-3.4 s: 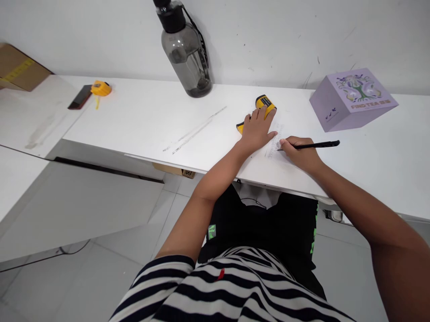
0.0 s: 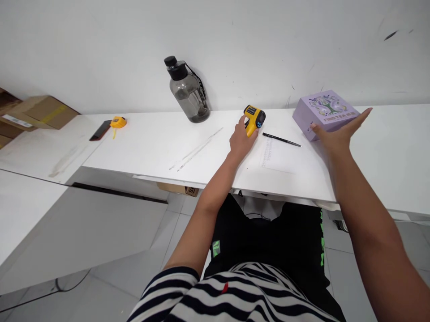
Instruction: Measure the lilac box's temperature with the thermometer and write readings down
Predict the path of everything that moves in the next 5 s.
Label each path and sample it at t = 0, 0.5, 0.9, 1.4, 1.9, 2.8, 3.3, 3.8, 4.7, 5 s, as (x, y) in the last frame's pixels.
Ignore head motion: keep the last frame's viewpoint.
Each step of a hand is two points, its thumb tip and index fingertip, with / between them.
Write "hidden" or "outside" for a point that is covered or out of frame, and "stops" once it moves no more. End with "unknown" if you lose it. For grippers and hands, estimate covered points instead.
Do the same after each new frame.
lilac tea box: (324, 114) (339, 96) (318, 105) (310, 110) (309, 110) (307, 109) (305, 111) stops
yellow infrared thermometer: (253, 120) (280, 124) (292, 136) (290, 133) (290, 134) (285, 129) stops
left hand: (256, 129)/(245, 115) (271, 141)/(272, 123) (276, 151)/(282, 132) (274, 148)/(280, 130) (275, 149)/(280, 131) (275, 146)/(278, 131) (274, 146)/(277, 131) (278, 144)/(276, 133) (274, 145)/(275, 133) (274, 145)/(275, 133)
right hand: (310, 130)/(366, 106) (354, 114)/(356, 109) (356, 110)/(317, 108) (344, 113)/(312, 112) (345, 112)/(311, 113) (340, 112)/(318, 108) (339, 112)/(310, 114) stops

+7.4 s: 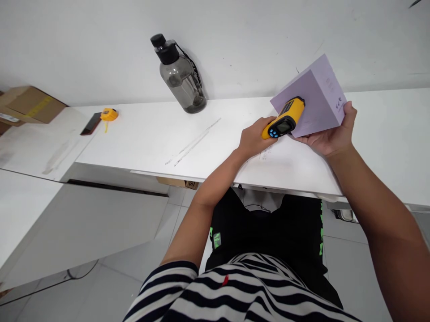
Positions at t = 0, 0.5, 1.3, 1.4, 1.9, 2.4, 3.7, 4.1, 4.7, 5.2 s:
lilac tea box: (311, 97) (364, 78) (340, 94) (338, 96) (340, 102) (336, 100) stops
yellow infrared thermometer: (286, 119) (255, 109) (246, 116) (245, 116) (246, 119) (247, 119) (240, 121) stops
black pen: hidden (284, 130) (284, 130) (284, 130) (284, 130) (284, 130) (320, 142) (307, 153) (305, 150) (297, 141)
left hand: (274, 136)/(278, 120) (264, 119)/(253, 113) (256, 122)/(244, 119) (254, 123)/(243, 119) (252, 130)/(243, 120) (254, 129)/(243, 120) (274, 142)/(273, 135) (273, 142)/(270, 138) (273, 139)/(265, 131) (272, 134)/(270, 134)
right hand: (350, 100)/(317, 100) (398, 96)/(361, 90) unknown

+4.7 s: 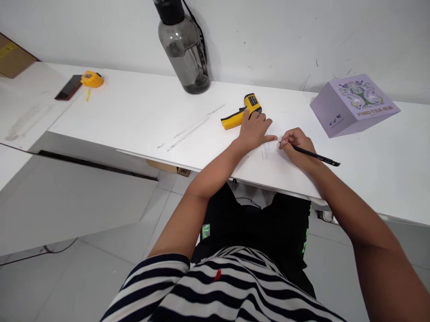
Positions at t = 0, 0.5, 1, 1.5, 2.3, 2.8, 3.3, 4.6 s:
black pen: (310, 154) (305, 143) (302, 143) (300, 144) (300, 145) (299, 146) (300, 144) (307, 144)
right hand: (280, 144)/(282, 141) (272, 137)/(280, 148) (271, 140)/(278, 150) (272, 142)/(277, 150) (270, 143)/(276, 150) (270, 142)/(275, 151) (270, 140)/(278, 151) (275, 134)/(276, 141)

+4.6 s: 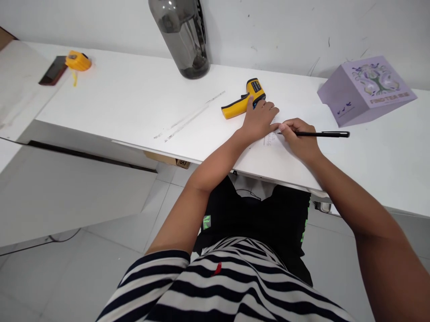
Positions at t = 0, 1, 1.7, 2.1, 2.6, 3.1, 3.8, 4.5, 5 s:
lilac tea box: (365, 90) (365, 90) (365, 90) (365, 90) (364, 92) (356, 90) (341, 85) (338, 82) (339, 81)
yellow infrared thermometer: (246, 98) (252, 95) (250, 97) (258, 81) (265, 65) (283, 77) (296, 109) stops
black pen: (315, 134) (290, 134) (293, 123) (296, 124) (296, 124) (296, 124) hidden hidden hidden
left hand: (281, 122)/(279, 117) (252, 110)/(244, 100) (256, 115)/(245, 100) (256, 102)/(255, 82) (265, 93)/(257, 60) (273, 106)/(275, 72) (284, 122)/(290, 107) (284, 124)/(285, 106) (284, 124)/(285, 109)
right hand: (279, 124)/(280, 132) (294, 126)/(293, 120) (306, 125)/(306, 116) (353, 103)/(408, 78) (337, 112)/(385, 88) unknown

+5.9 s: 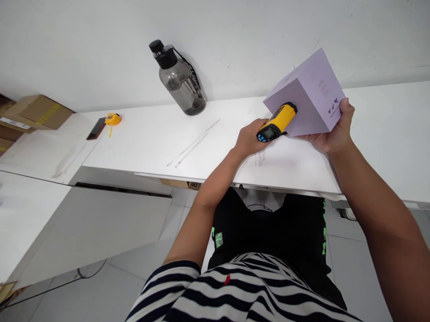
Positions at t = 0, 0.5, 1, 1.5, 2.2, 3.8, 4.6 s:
lilac tea box: (306, 95) (306, 96) (306, 97) (306, 98) (306, 97) (365, 76) (354, 100)
yellow infrared thermometer: (277, 123) (277, 123) (277, 123) (278, 124) (277, 124) (248, 113) (253, 118)
left hand: (272, 136)/(271, 124) (272, 136)/(271, 123) (272, 136)/(270, 124) (272, 136)/(270, 124) (272, 137)/(270, 124) (253, 125)/(244, 114) (261, 127)/(249, 121)
right hand: (344, 98)/(313, 96) (344, 97)/(313, 99) (343, 97)/(313, 98) (342, 98)/(312, 98) (342, 98)/(313, 99) (338, 103)/(387, 79) (297, 129)/(296, 116)

